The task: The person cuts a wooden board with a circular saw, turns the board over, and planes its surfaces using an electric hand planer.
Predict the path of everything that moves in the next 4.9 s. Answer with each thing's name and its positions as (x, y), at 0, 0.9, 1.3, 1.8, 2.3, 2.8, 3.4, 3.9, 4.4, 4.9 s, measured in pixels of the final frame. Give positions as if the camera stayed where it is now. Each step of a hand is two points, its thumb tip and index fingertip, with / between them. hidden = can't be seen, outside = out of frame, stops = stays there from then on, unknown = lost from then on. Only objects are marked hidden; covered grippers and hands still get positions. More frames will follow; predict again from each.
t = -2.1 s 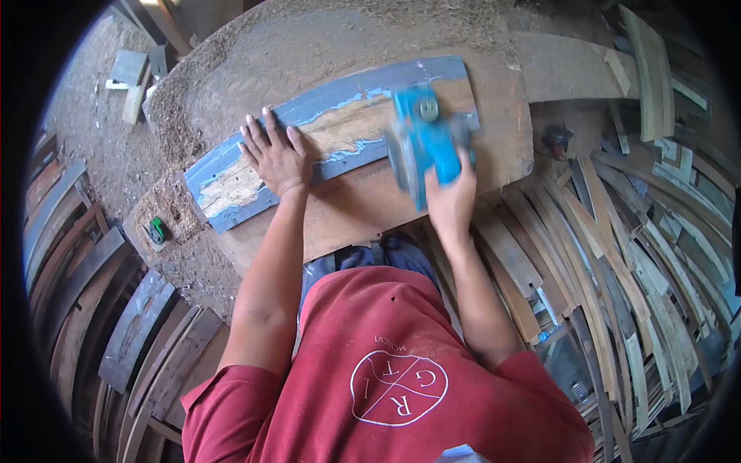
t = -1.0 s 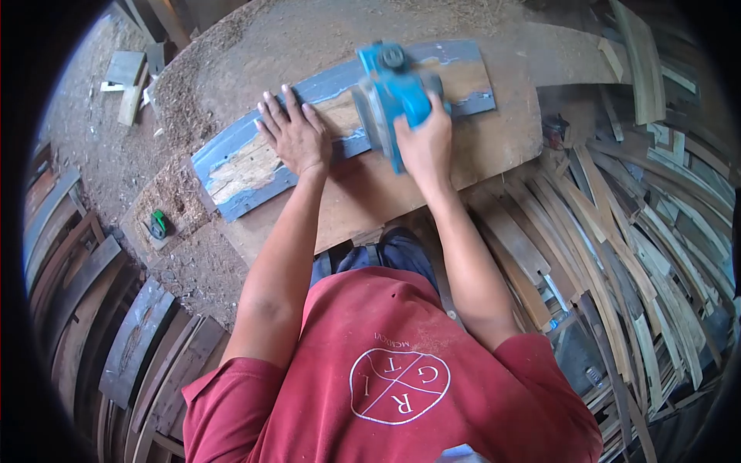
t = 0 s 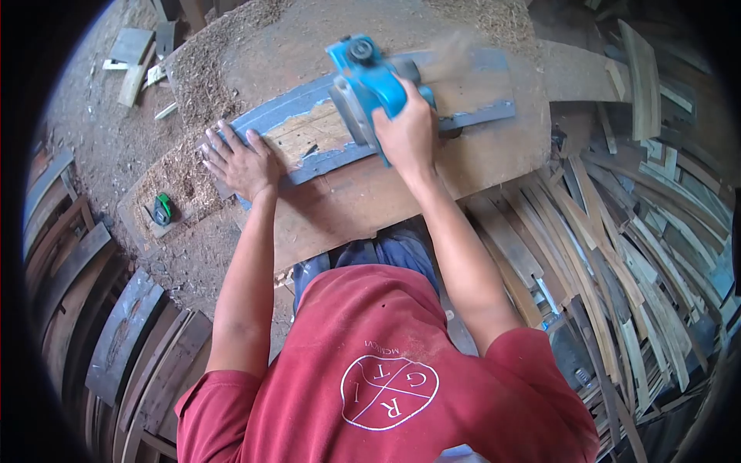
blue electric hand planer: (377, 95) (353, 157) (305, 114) (283, 125) (286, 162) (327, 206) (237, 178) (198, 176) (218, 187) (336, 167)
wooden board with blue paint: (347, 125) (365, 118) (373, 115) (382, 107) (368, 102) (359, 106) stops
right hand: (383, 112)/(395, 82) (365, 184)/(370, 142) (315, 138)/(320, 100) (298, 147)/(300, 111) (303, 185)/(298, 146) (348, 224)/(337, 191) (257, 193)/(244, 159) (209, 192)/(198, 161) (237, 208)/(222, 175) (359, 192)/(348, 152)

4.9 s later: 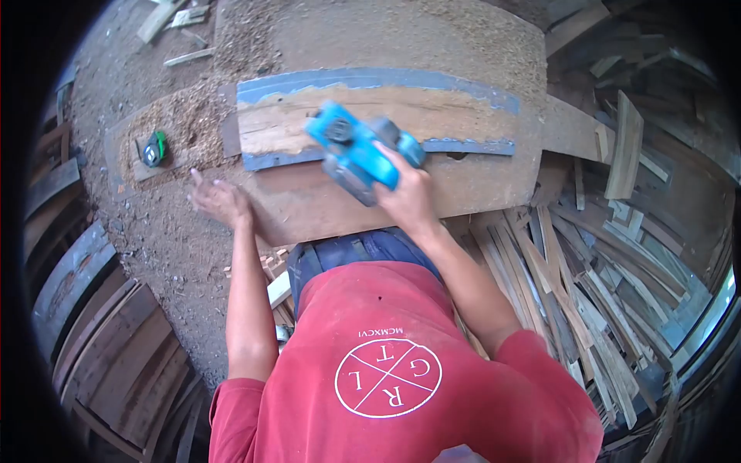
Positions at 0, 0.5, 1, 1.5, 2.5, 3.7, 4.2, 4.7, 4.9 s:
blue electric hand planer: (362, 153) (525, 167) (529, 125) (514, 94) (511, 169) (469, 131) (417, 85) (432, 135) (371, 80)
wooden board with blue paint: (382, 112) (392, 117) (394, 116) (396, 116) (391, 110) (386, 110) (381, 114) (373, 110) (375, 113)
left hand: (221, 177)/(195, 169) (408, 93)/(379, 69) unknown
right hand: (376, 182)/(378, 142) (532, 182)/(537, 170) (537, 142)/(541, 122) (526, 105)/(525, 86) (521, 183)/(522, 158) (484, 157)/(483, 126) (428, 98)/(427, 65) (450, 163)/(451, 129) (383, 88)/(381, 59)

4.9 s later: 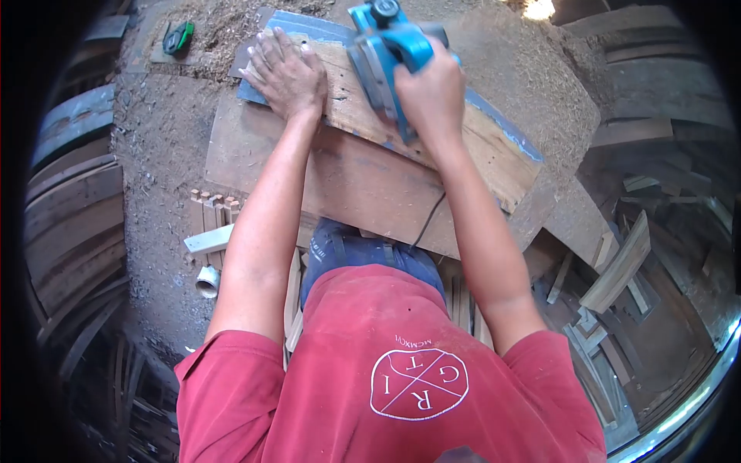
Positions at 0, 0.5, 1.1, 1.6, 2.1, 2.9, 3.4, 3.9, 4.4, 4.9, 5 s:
blue electric hand planer: (396, 58) (402, 176) (372, 116) (309, 26) (304, 100) (252, 81) (204, 95) (357, 235) (421, 277) (437, 309) (438, 308)
wooden board with blue paint: (391, 104) (392, 96) (410, 101) (400, 99) (390, 90) (390, 94) (390, 94) (394, 108) (416, 116) (409, 131) (407, 133)
left hand: (308, 47)/(276, 27) (262, 36)/(244, 19) (262, 33)/(231, 18) (255, 39)/(232, 19) (244, 41)/(225, 25) (152, 156)/(148, 146) (140, 127)/(140, 116) (269, 126)/(291, 101) (326, 109)/(380, 54) (323, 158)/(337, 101) (317, 168)/(325, 124)
right hand: (403, 71)/(418, 43) (405, 206)/(422, 169) (376, 147)/(394, 107) (318, 35)/(337, 9) (310, 140)/(327, 96) (259, 114)/(268, 71) (194, 123)/(217, 109) (345, 264)/(361, 259) (412, 296)/(415, 296) (438, 317)/(435, 316) (439, 316)/(440, 312)

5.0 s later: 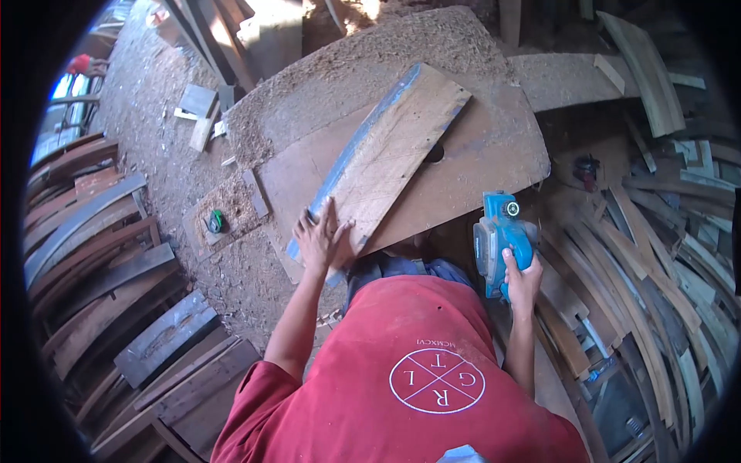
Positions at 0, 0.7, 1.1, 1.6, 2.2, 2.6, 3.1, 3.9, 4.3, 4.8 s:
blue electric hand planer: (502, 245) (502, 224) (504, 223) (506, 222) (497, 224) (489, 225) (478, 231) (498, 234) (495, 220) (489, 163)
wooden board with blue paint: (384, 160) (370, 179) (343, 169) (357, 164) (360, 158) (361, 148) (361, 142) (363, 120) (373, 141) (378, 154)
left hand: (347, 226)/(327, 199) (321, 281)/(326, 280) (263, 292)/(282, 281) (285, 283)/(303, 269) (306, 259)/(302, 254) (349, 216)/(312, 182) (350, 210)/(319, 164) (342, 152)/(315, 113) (351, 160)/(319, 132) (335, 146)/(307, 146)
right hand: (506, 250)/(510, 248) (504, 223)/(510, 224) unknown

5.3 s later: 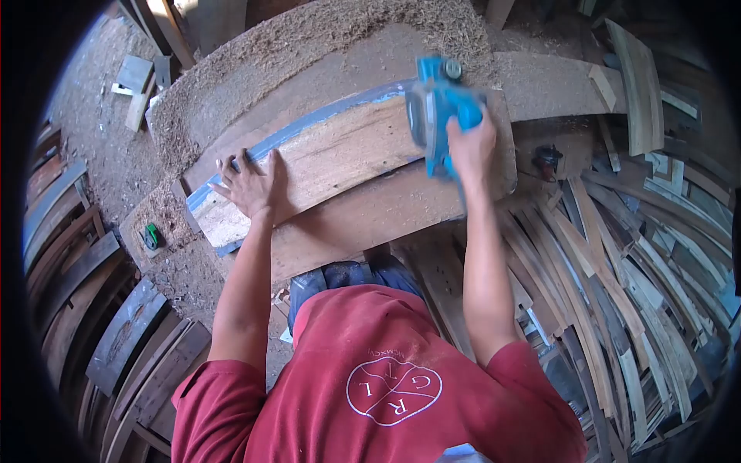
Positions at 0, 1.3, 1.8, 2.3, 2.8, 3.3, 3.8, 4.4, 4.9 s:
blue electric hand planer: (443, 113) (396, 96) (364, 128) (338, 225) (335, 132) (308, 152) (290, 238) (262, 213) (244, 163)
wooden board with blue paint: (330, 153) (309, 160) (310, 162) (306, 161) (305, 168) (296, 165) (297, 161) (283, 171) (272, 182)
left hand: (275, 154)/(240, 149) (277, 152)/(243, 147) (276, 152)/(244, 147) (276, 152)/(244, 147) (272, 152)/(242, 145) (242, 176)/(219, 169) (237, 177)/(221, 168) (218, 180)/(211, 176) (209, 182)/(204, 180)
right hand: (451, 122)/(463, 109) (406, 101)/(414, 88) (374, 134)/(387, 120) (342, 240)/(358, 221) (344, 136)/(359, 118) (310, 164)/(325, 148) (294, 260)/(309, 239) (265, 227)/(279, 207) (247, 160)/(257, 145)

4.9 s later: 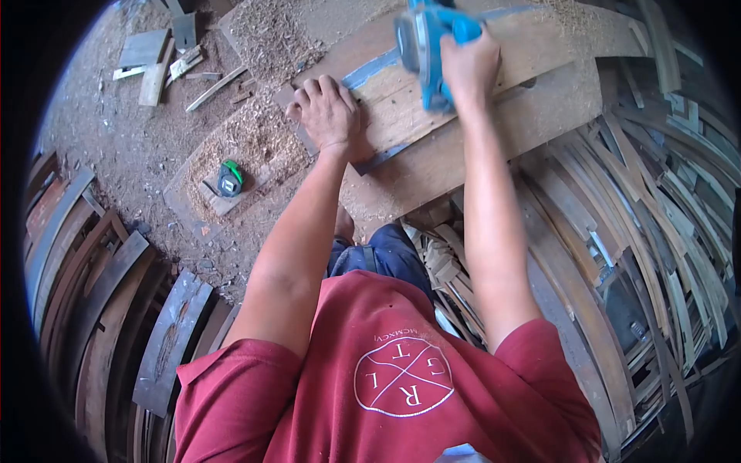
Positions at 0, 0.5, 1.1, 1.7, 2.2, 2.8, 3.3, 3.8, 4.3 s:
blue electric hand planer: (438, 46) (414, 173) (396, 172) (365, 110) (335, 127) (353, 165) (380, 153) (320, 111) (392, 103)
wooden board with blue paint: (431, 83) (449, 76) (437, 80) (453, 85) (438, 78) (423, 80) (446, 91) (440, 80) (446, 64)
left hand: (341, 85)/(330, 84) (329, 90)/(323, 83) (317, 111)/(309, 98) (339, 62)/(341, 48) (468, 91)/(471, 58) (471, 97)/(468, 62) (451, 83)/(437, 65) (311, 151)/(308, 151) (313, 136)/(310, 148)
right hand: (451, 42)/(458, 30) (418, 194)/(435, 170) (402, 188)/(415, 162) (364, 118)/(377, 93) (341, 165)/(356, 123) (368, 202)/(383, 166) (406, 182)/(399, 144) (329, 122)/(321, 87) (414, 120)/(404, 85)

